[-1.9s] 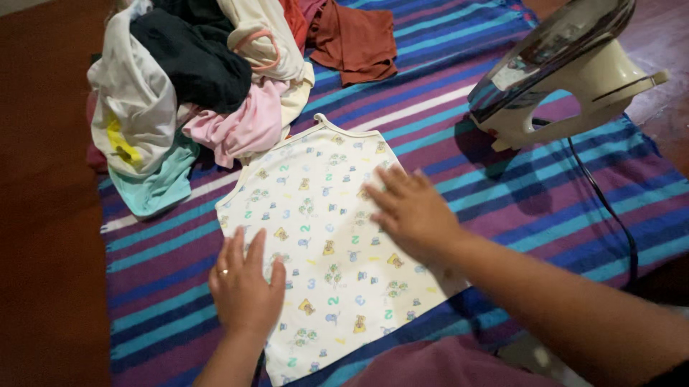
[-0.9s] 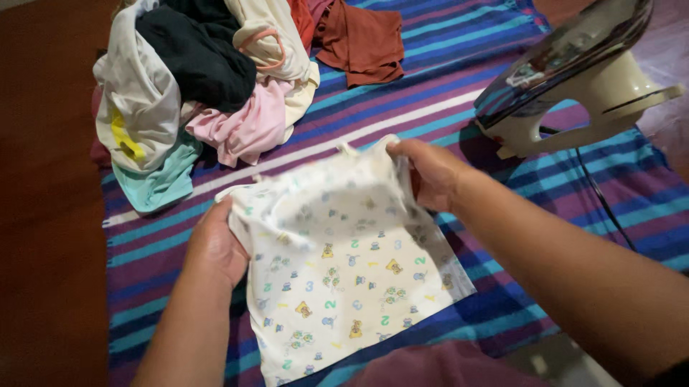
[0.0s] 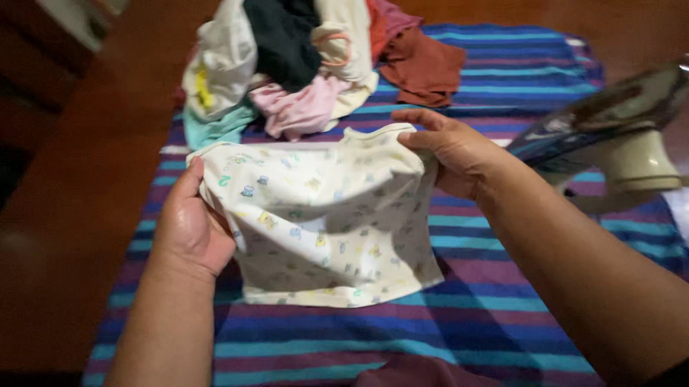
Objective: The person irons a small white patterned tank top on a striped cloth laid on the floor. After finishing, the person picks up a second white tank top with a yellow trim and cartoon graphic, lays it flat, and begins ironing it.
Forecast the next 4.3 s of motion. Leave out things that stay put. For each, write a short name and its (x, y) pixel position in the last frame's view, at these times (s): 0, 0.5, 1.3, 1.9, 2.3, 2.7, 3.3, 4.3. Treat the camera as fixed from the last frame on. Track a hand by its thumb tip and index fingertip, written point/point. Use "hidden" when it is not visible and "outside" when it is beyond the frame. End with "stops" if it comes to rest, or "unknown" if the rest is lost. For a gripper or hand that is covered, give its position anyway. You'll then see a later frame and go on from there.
white patterned tank top: (325, 218) (132, 237) outside outside outside outside outside hidden
left hand: (198, 155)/(236, 146) outside unknown
right hand: (403, 130)/(394, 116) (229, 113)/(234, 107) outside outside unknown

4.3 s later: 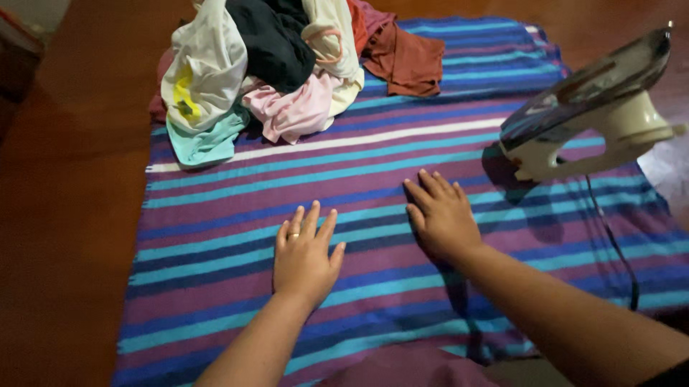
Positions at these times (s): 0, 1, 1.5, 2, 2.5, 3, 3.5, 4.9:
white cartoon tank top with yellow trim: (205, 67) (205, 67) (209, 48) (215, 47) (266, 75) (269, 140) (306, 183) (327, 175)
left hand: (343, 246)/(333, 211) (278, 145)/(253, 104) (221, 88)/(198, 71) (224, 83)/(205, 62) (287, 121)/(289, 116) (247, 122)/(254, 113) (338, 183)/(341, 189) (335, 178)/(350, 173)
right hand: (409, 208)/(409, 180) (410, 195)/(413, 161) (413, 196)/(415, 161) (414, 193)/(417, 160) (413, 190)/(423, 157) (383, 178)/(372, 176) (351, 197)/(343, 179) (376, 200)/(381, 142)

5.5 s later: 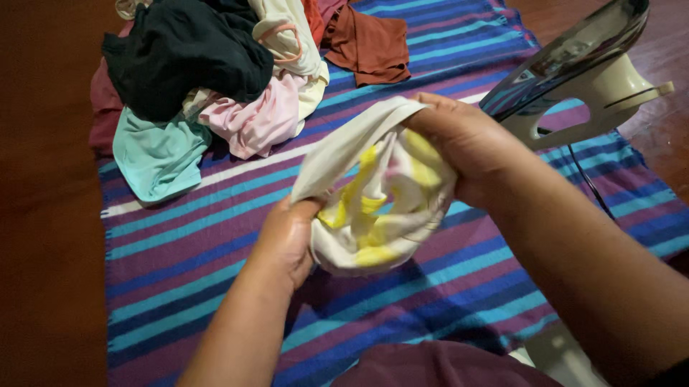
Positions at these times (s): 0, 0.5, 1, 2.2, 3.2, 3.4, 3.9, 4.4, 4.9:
white cartoon tank top with yellow trim: (371, 191) (360, 204) (378, 218) (356, 190) (372, 179) (374, 180) (327, 196) (328, 129) (330, 165)
left hand: (326, 197)/(339, 181) (353, 164)/(380, 167) (347, 216)/(346, 204) (320, 166)/(364, 151) (346, 202)/(350, 183) (349, 202)/(344, 169) (232, 202)/(239, 183) (268, 113)/(278, 93) (273, 212)/(266, 204)
right hand: (400, 113)/(387, 117) (356, 206)/(341, 189) (422, 104)/(411, 121) (378, 138)/(343, 148) (356, 192)/(358, 184) (352, 195)/(348, 186) (414, 132)/(413, 127) (442, 83)/(424, 87) (408, 175)/(413, 173)

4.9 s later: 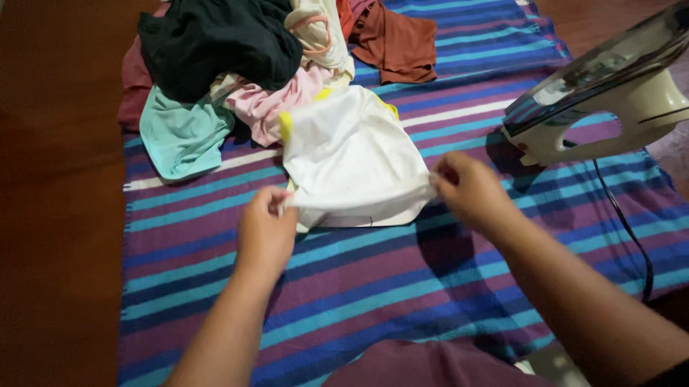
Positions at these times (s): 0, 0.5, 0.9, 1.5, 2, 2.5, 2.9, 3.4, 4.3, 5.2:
white cartoon tank top with yellow trim: (353, 161) (359, 167) (364, 158) (352, 148) (391, 197) (397, 198) (388, 193) (351, 177) (362, 162) (371, 212)
left hand: (293, 203)/(287, 195) (292, 228)/(286, 226) (351, 227)/(345, 197) (402, 180)/(394, 147) (362, 147)/(380, 125) (391, 177)/(381, 143) (346, 144)/(350, 132) (252, 195)/(263, 180) (277, 223)/(284, 212) (289, 307)/(285, 300)
right hand: (432, 177)/(436, 175) (443, 206)/(446, 201) (443, 163)/(443, 159) (425, 155)/(419, 140) (426, 155)/(425, 144) (408, 157)/(407, 146) (416, 161)/(415, 141) (451, 182)/(434, 182) (459, 197)/(455, 185) (472, 273)/(471, 263)

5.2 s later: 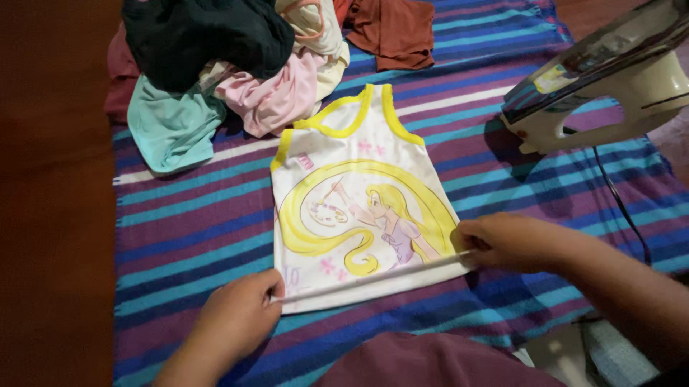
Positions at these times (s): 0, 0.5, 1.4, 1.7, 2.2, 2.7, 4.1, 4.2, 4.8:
left hand: (280, 303)/(276, 297) (363, 242)/(362, 210) (322, 207)/(312, 172) (302, 170)/(290, 149) (309, 138)/(293, 119) (288, 121)/(285, 118) (299, 157)/(275, 121) (290, 167)/(272, 139) (271, 163)/(265, 152)
right hand: (465, 263)/(463, 253) (366, 230)/(358, 197) (376, 188)/(374, 154) (378, 182)/(377, 149) stops

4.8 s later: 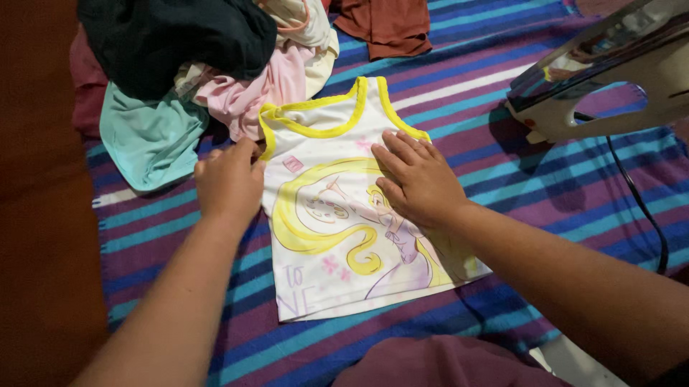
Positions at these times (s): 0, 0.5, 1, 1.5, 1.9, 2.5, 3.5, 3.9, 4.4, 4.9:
white cartoon tank top with yellow trim: (357, 206) (355, 208) (362, 203) (352, 171) (352, 171) (359, 190) (365, 212) stops
left hand: (263, 165)/(255, 154) (313, 204)/(290, 167) (266, 165)/(259, 158) (344, 205)/(331, 169) (282, 223)/(250, 202) (279, 254)/(269, 244) (339, 216)/(320, 179) (312, 175)/(294, 139) (318, 219)/(300, 182) (298, 221)/(284, 187)
right hand: (380, 183)/(376, 147) (371, 187)/(364, 153) (407, 132)/(411, 124) (370, 194)/(365, 162) (429, 186)/(447, 153) (447, 212)/(445, 191) (383, 199)/(384, 162) (396, 170)/(394, 135) (422, 204)/(420, 172) (585, 100)/(646, 111)

